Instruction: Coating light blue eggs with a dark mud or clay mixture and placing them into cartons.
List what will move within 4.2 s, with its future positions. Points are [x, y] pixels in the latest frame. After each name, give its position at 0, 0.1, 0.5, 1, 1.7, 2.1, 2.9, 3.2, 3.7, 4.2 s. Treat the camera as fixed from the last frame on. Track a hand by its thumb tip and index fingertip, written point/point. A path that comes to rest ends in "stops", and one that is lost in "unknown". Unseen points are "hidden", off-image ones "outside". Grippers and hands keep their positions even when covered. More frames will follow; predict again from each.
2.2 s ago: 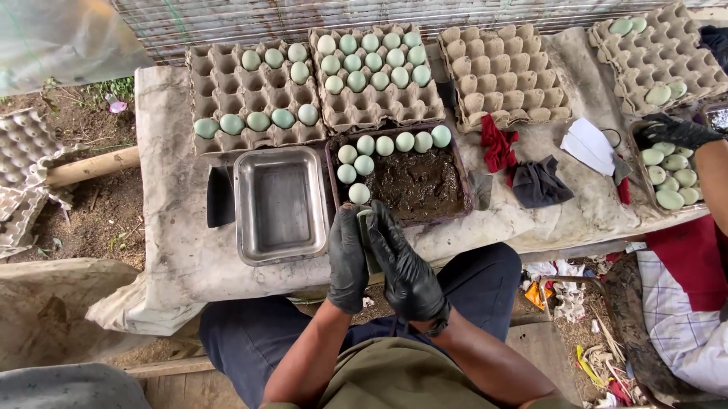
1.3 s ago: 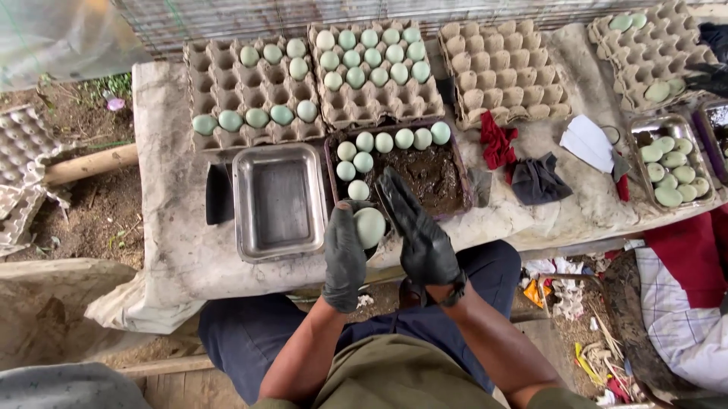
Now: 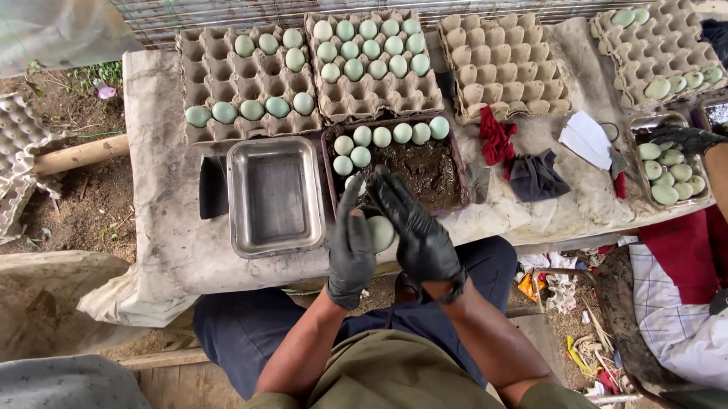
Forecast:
pale blue-green egg: [378, 233] [364, 226] [373, 228] [361, 201] [373, 218] [368, 217] [362, 207] [363, 212] [365, 215] [366, 219]
small gray sandpaper sheet: [377, 200] [388, 197] [379, 204] [379, 204] [380, 204] [384, 206] [392, 210] [390, 212] [386, 215] [381, 219]
left hand: [351, 211]/[350, 178] [341, 203]/[353, 177] [353, 197]/[364, 202] [347, 190]/[370, 191] [363, 189]/[357, 190] [351, 190]/[364, 191] [348, 186]/[365, 191] [352, 192]/[374, 198] [349, 184]/[370, 190] [343, 193]/[363, 193]
right hand: [395, 223]/[369, 192] [400, 218]/[376, 189] [394, 233]/[373, 198] [385, 232]/[363, 199] [390, 231]/[376, 201] [391, 232]/[376, 197] [396, 236]/[388, 209] [389, 235]/[372, 205] [394, 236]/[366, 201] [393, 231]/[373, 198]

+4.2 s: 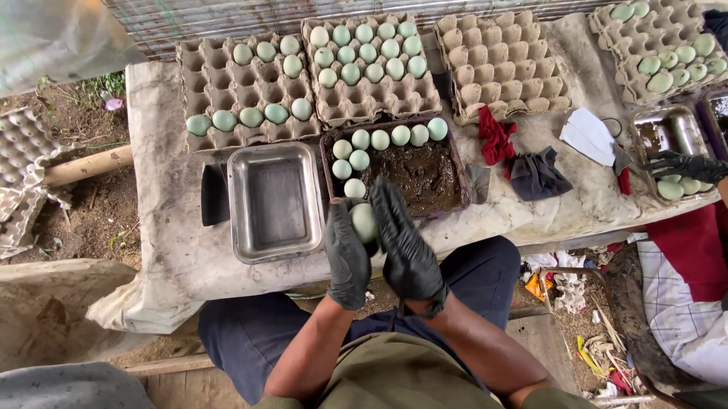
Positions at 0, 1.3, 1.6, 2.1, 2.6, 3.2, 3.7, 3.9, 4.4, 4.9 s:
pale blue-green egg: [364, 223] [371, 211] [371, 213] [373, 218] [375, 223] [376, 262] [370, 241] [377, 226] [374, 227] [343, 202]
left hand: [341, 197]/[361, 196] [358, 197]/[380, 202] [363, 193]/[373, 199] [358, 197]/[360, 183] [361, 210]/[352, 169] [327, 238]/[347, 179] [355, 239]/[344, 190] [349, 202]/[363, 182] [357, 203]/[366, 196] [351, 190]/[356, 182]
right hand: [390, 234]/[370, 202] [394, 251]/[372, 208] [382, 249]/[360, 210] [395, 233]/[372, 196] [403, 239]/[377, 202] [419, 275]/[398, 242] [416, 268]/[401, 235] [411, 258]/[399, 224] [407, 246]/[368, 210] [386, 249]/[356, 217]

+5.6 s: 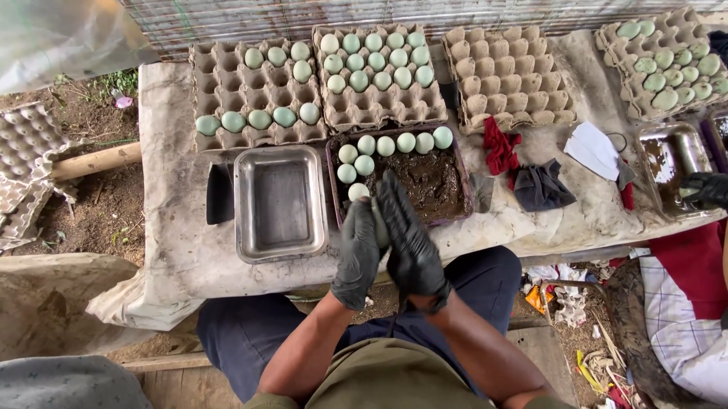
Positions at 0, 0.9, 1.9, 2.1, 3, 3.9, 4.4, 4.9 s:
pale blue-green egg: [379, 228] [367, 216] [357, 197] [359, 197] [365, 196] [378, 224] [362, 204] [379, 224]
small gray sandpaper sheet: [380, 212] [404, 189] [403, 210] hidden hidden [381, 212] [394, 210] [384, 208]
left hand: [362, 190]/[382, 192] [342, 190]/[369, 194] [339, 174]/[355, 175] [377, 183]/[374, 183] [365, 188]/[367, 185] [365, 195]/[378, 201] [347, 184]/[363, 186] [366, 196]/[356, 170]
right hand: [398, 237]/[369, 200] [410, 210]/[395, 178] [409, 236]/[399, 209] [386, 227]/[374, 197] [390, 237]/[366, 206] [387, 235]/[375, 205] [401, 230]/[390, 198] [397, 239]/[380, 210]

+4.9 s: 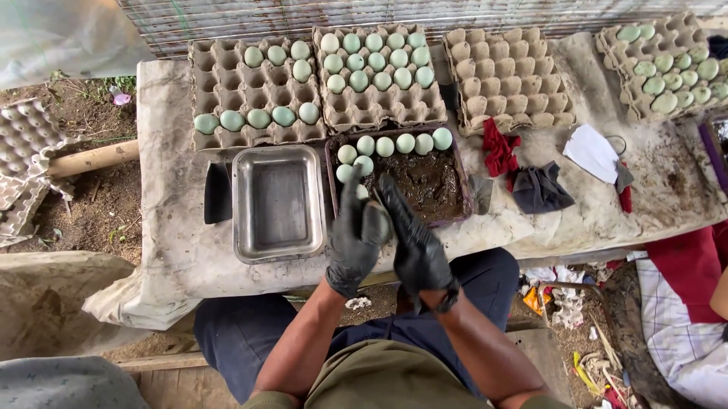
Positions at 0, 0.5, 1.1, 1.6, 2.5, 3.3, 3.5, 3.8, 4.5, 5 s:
pale blue-green egg: [378, 224] [369, 217] [355, 200] [371, 218] [359, 199] [361, 202] [371, 215] [364, 208] [356, 200] [357, 207]
left hand: [365, 195]/[355, 169] [360, 190]/[369, 180] [331, 181]/[351, 180] [357, 189]/[367, 185] [365, 190]/[375, 189] [357, 184]/[369, 183] [364, 186]/[371, 185] [349, 181]/[364, 176] [361, 187]/[362, 181] [347, 188]/[356, 186]
right hand: [396, 238]/[379, 209] [404, 220]/[386, 190] [389, 243]/[367, 212] [391, 225]/[368, 194] [377, 237]/[361, 210] [378, 230]/[368, 201] [396, 230]/[386, 202] [387, 221]/[361, 189] [382, 243]/[372, 212] [381, 246]/[369, 218]

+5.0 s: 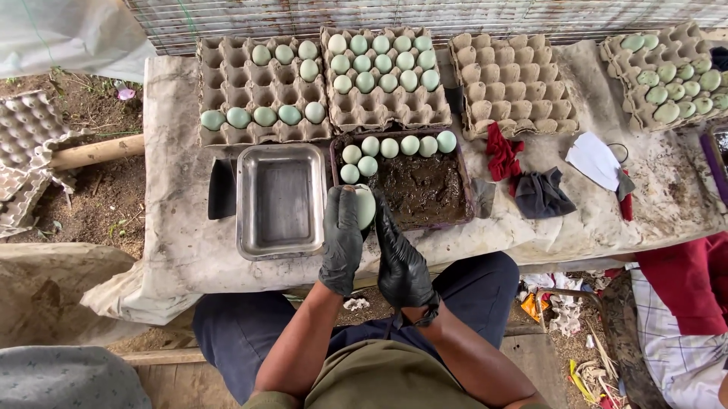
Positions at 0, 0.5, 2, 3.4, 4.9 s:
pale blue-green egg: [362, 208] [378, 221] [373, 218] [383, 226] [368, 227]
small gray sandpaper sheet: [383, 209] [384, 203] hidden [390, 208] [405, 235]
left hand: [352, 189]/[360, 187] [364, 185]/[358, 172] [373, 195]/[371, 201] [369, 196]/[385, 206] [347, 206]/[369, 203]
right hand: [383, 247]/[373, 219] [396, 235]/[386, 207] [390, 235]/[383, 212] [398, 239]/[390, 215] [396, 240]/[399, 224]

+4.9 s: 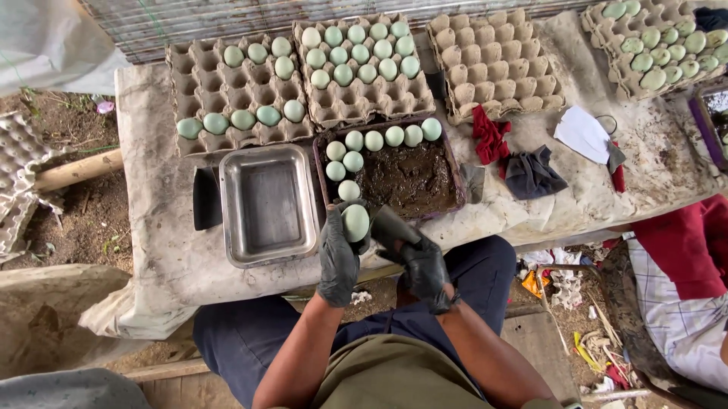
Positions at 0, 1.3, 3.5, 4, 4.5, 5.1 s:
pale blue-green egg: [355, 223] [414, 269] [408, 213] [379, 172] [379, 187] [379, 187]
small gray sandpaper sheet: [391, 229] [481, 167] stops
left hand: [331, 204]/[355, 198] [415, 286]/[409, 252] unknown
right hand: [385, 234]/[388, 217] [385, 289]/[388, 261] [401, 224]/[405, 196] [374, 177]/[372, 152] [441, 160]/[437, 131] [469, 175]/[485, 166]

